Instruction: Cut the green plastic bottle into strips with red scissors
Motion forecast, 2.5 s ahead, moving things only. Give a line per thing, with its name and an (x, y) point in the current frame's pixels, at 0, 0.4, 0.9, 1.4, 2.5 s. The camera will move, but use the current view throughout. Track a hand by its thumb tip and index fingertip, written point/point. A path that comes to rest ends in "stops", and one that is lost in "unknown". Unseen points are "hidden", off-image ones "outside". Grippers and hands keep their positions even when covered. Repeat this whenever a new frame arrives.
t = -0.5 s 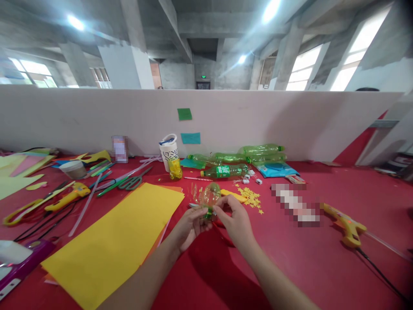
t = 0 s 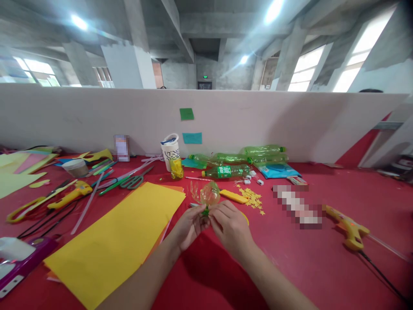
left hand: (207, 206)/(206, 210) (209, 209)/(211, 211) (210, 211)/(212, 210) (211, 213)/(214, 212) (217, 215)/(216, 216)
right hand: (211, 216)/(206, 222) (216, 208)/(215, 212) (223, 205)/(216, 204) (220, 206)/(216, 205) (226, 205)/(229, 212)

